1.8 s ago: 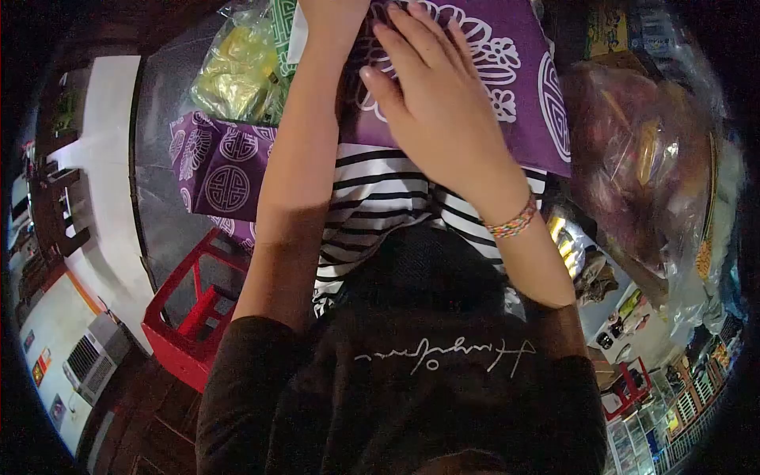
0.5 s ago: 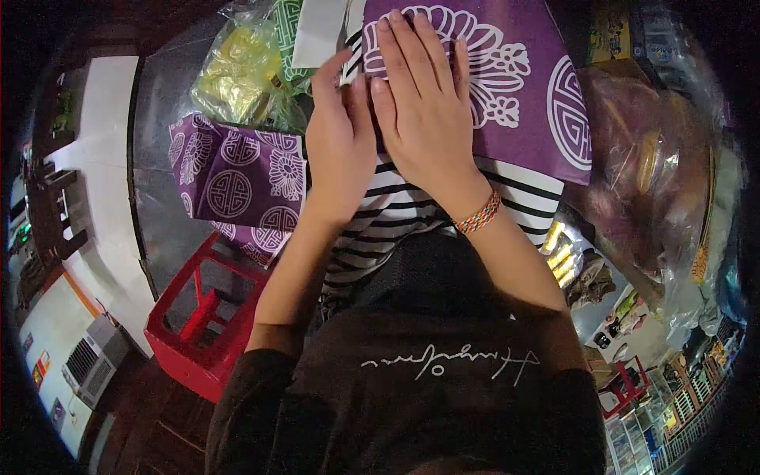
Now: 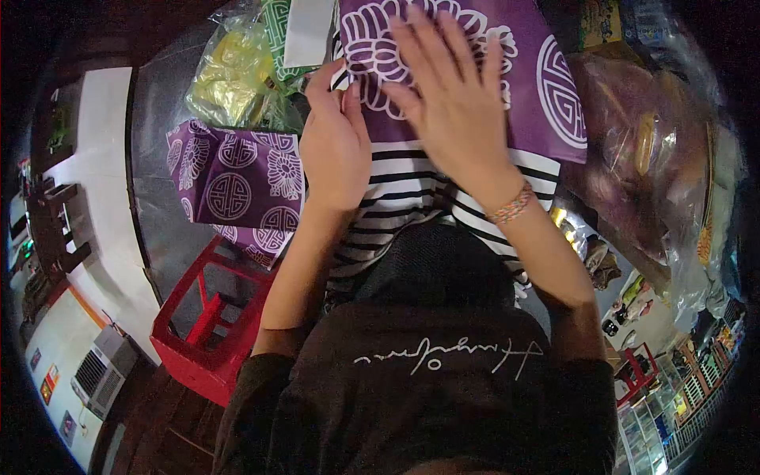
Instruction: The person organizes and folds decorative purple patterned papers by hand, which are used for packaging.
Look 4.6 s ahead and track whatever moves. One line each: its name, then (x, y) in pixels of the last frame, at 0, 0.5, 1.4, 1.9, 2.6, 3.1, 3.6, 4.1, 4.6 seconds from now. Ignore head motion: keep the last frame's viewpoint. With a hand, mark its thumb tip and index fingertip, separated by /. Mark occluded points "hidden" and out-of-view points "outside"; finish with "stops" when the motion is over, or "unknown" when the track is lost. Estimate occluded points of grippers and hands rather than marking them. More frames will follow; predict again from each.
purple paper sheet with white flower and medallion patterns: (457, 47) (446, 61) (468, 62) (465, 59) (444, 54) (440, 56) (435, 53) (488, 46) (443, 51)
left hand: (352, 91)/(333, 64) (347, 92)/(320, 70) (342, 94)/(317, 72) (323, 53)/(297, 32) (463, 109)/(494, 57) (314, 92)/(332, 31) (297, 80)/(311, 95) (367, 106)/(349, 78) (325, 122)/(313, 86)
right hand: (394, 79)/(412, 18) (521, 103)/(547, 52) (523, 98)/(548, 56) (520, 134)/(547, 85) (514, 127)/(542, 82) (503, 127)/(530, 81) (512, 129)/(537, 82) (405, 118)/(384, 50) (579, 109)/(575, 61)

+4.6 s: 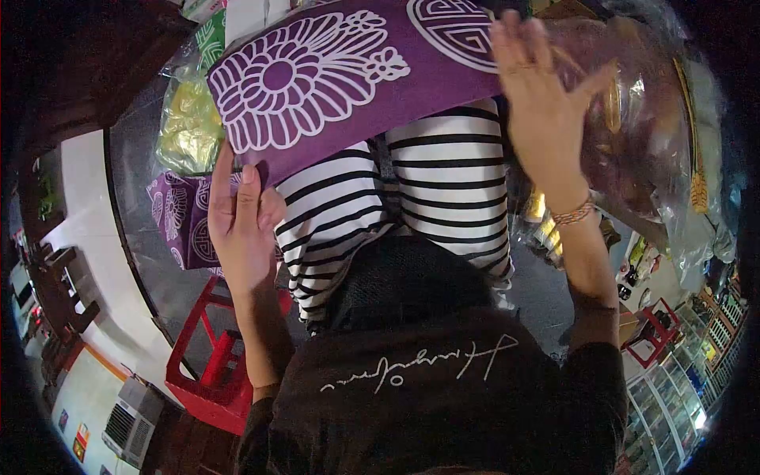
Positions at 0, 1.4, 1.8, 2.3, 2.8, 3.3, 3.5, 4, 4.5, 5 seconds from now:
purple paper sheet with white flower and medallion patterns: (344, 65) (356, 98) (353, 98) (353, 99) (358, 85) (365, 87) (364, 93) (346, 99) (339, 99) (349, 96)
left hand: (245, 172)/(233, 138) (228, 91)/(232, 72) (232, 90)/(237, 75) (228, 91)/(237, 83) (220, 79)/(226, 83) (223, 81)/(232, 80) (219, 77)/(228, 75) (208, 86)/(217, 85) (211, 80)/(217, 76) (221, 79)/(222, 75)
right hand: (511, 81)/(489, 28) (495, 45)/(478, 30) (490, 35)/(479, 25) (488, 31)/(485, 29) (491, 30)/(492, 33) (499, 28)/(493, 29) (518, 21)/(508, 13) (410, 7)/outside (454, 26)/outside (381, 121)/(374, 58)

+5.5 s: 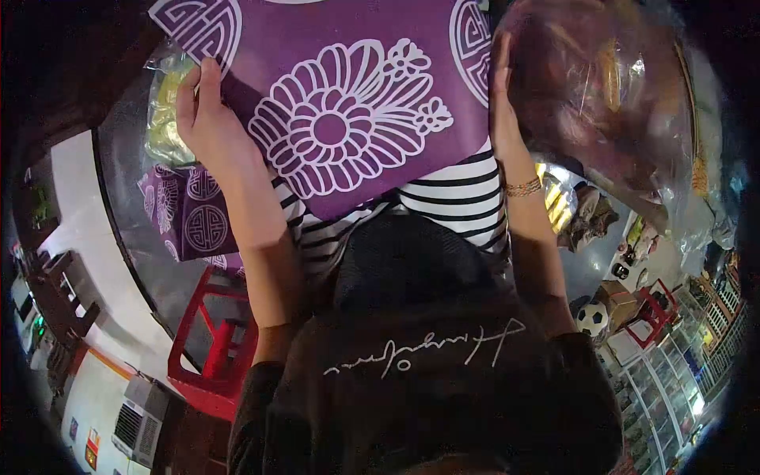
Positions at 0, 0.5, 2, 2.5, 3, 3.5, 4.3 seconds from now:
purple paper sheet with white flower and medallion patterns: (344, 69) (349, 64) (432, 27) outside (390, 13) (419, 38) (367, 53)
left hand: (207, 61)/(205, 58) (205, 60)/(208, 57) outside (317, 5)/(322, 0) (345, 75)/(341, 70) (361, 136)/(361, 116) (351, 157)/(354, 150)
right hand: (469, 80)/(486, 39) (585, 60)/(575, 30) outside (415, 72)/(421, 15) (457, 98)/(457, 82) (371, 69)/(398, 4) (471, 63)/(467, 37)

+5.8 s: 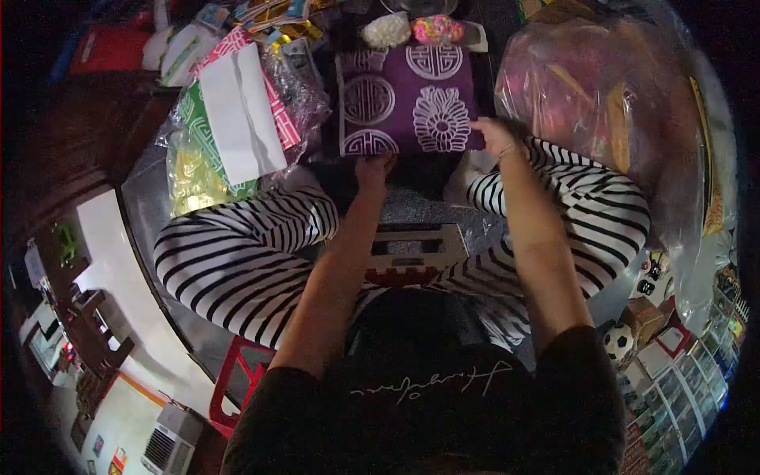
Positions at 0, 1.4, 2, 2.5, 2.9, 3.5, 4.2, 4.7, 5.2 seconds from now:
purple paper sheet with white flower and medallion patterns: (406, 101) (395, 114) (395, 101) (397, 104) (394, 105) (391, 111) (393, 104) stops
left hand: (390, 150)/(382, 144) (396, 165)/(388, 164) (381, 148)/(372, 109) (385, 158)/(369, 111) (384, 163)/(368, 113) (386, 162)/(368, 113) (453, 68)/(407, 39) (442, 69)/(405, 46) (430, 69)/(402, 49)
right hand: (465, 119)/(467, 118) (402, 150)/(410, 112) (374, 129)/(378, 103) (435, 91)/(437, 74) (448, 86)/(451, 70) (456, 88)/(474, 72) (455, 86)/(469, 67) (464, 121)/(474, 96) (463, 135)/(477, 119)

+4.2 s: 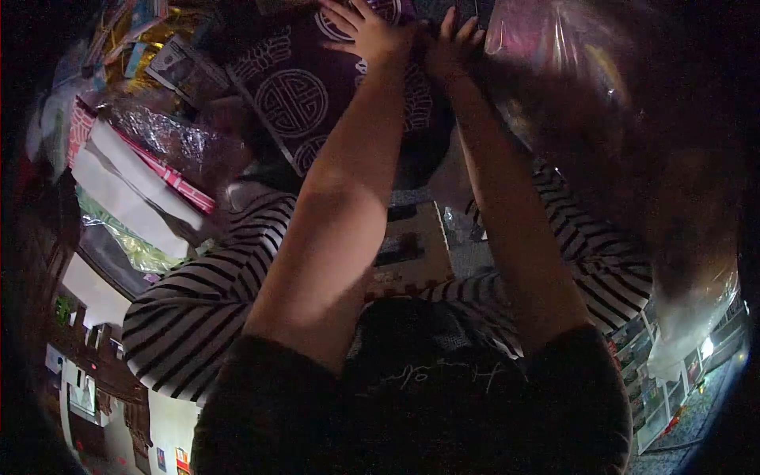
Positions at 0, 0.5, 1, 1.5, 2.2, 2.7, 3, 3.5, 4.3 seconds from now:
purple paper sheet with white flower and medallion patterns: (332, 77) (337, 79) (337, 79) (351, 112) outside outside (409, 412) (371, 442) (365, 425)
left hand: (420, 12)/outside (401, 7)/outside (383, 15)/outside (318, 132)/(292, 96) unknown
right hand: (423, 29)/(444, 6) (439, 82)/(454, 49) (439, 106)/(457, 79) (443, 110)/(448, 91) unknown

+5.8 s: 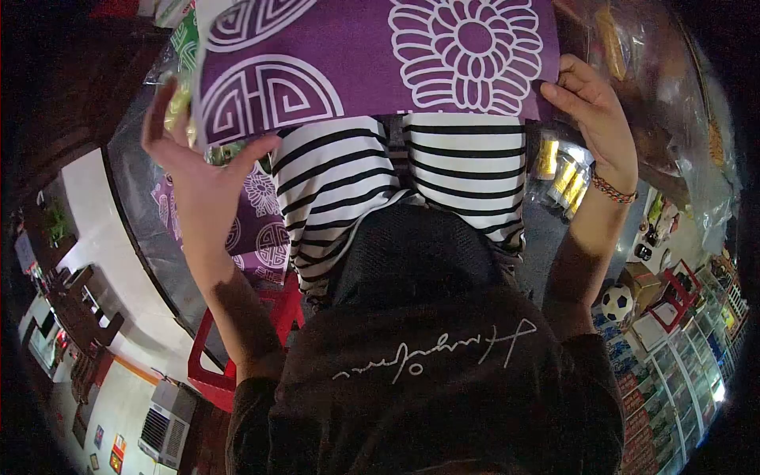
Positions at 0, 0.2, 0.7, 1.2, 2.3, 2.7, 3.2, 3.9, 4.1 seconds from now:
purple paper sheet with white flower and medallion patterns: (362, 47) (367, 46) (361, 32) (374, 20) (356, 31) (356, 36) (367, 33) (366, 22) (368, 21)
left hand: (264, 131)/(191, 85) (279, 123)/(252, 72) (408, 112)/(446, 79) (358, 92)/(399, 65) (205, 91)/(203, 77) (214, 97)/(192, 71) (213, 95)/(184, 66) (219, 106)/(182, 70) (220, 107)/(183, 71)
right hand: (546, 88)/(538, 74) (545, 89)/(539, 74) (540, 87)/(532, 71) (541, 87)/(528, 62) (536, 86)/(526, 61) (533, 85)/(522, 58) (527, 106)/(526, 57) (499, 85)/(551, 33) (503, 80)/(555, 32)

